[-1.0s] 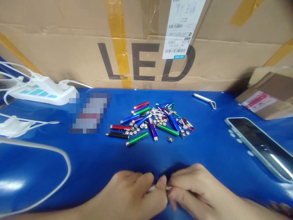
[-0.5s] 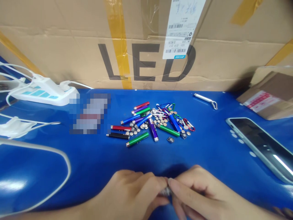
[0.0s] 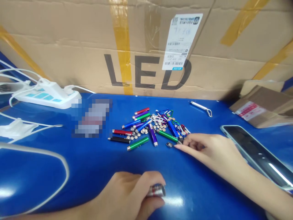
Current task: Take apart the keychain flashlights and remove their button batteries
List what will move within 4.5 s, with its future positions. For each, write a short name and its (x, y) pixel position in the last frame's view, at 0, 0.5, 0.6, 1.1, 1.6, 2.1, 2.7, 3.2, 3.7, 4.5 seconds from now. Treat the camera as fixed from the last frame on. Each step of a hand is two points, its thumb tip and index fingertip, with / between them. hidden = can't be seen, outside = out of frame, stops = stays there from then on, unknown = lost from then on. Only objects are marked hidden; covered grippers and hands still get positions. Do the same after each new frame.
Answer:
silver flashlight body: (155, 191) (157, 208) (158, 206) (155, 200) (154, 196) (154, 196) (154, 196) (155, 195) (154, 190) (154, 185)
small metal end cap: hidden (182, 130) (182, 131) (185, 131) (177, 151) (174, 159) (178, 168) (173, 165) (169, 163) (168, 159)
left hand: (163, 197)/(162, 188) (167, 211)/(159, 202) (169, 211)/(158, 205) (166, 206)/(160, 197) (163, 200)/(161, 192) (164, 200)/(164, 195) (164, 200)/(164, 193) (165, 200)/(165, 191) (160, 195)/(164, 189) (149, 169)/(151, 174)
right hand: (177, 144)/(189, 150) (181, 133)/(176, 128) (182, 132)/(178, 129) (183, 133)/(182, 132) (177, 155)/(172, 148) (175, 159)/(169, 158) (174, 170)/(178, 171) (173, 166)/(172, 170) (171, 160)/(164, 162) (169, 160)/(163, 158)

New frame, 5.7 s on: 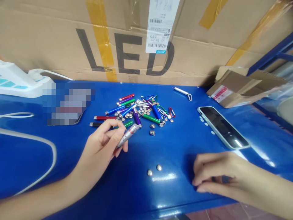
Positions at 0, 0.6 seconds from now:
silver flashlight body: (128, 135) (139, 143)
left hand: (127, 126)/(125, 132) (134, 144)/(143, 141)
right hand: (195, 186)/(193, 194) (148, 140)/(144, 133)

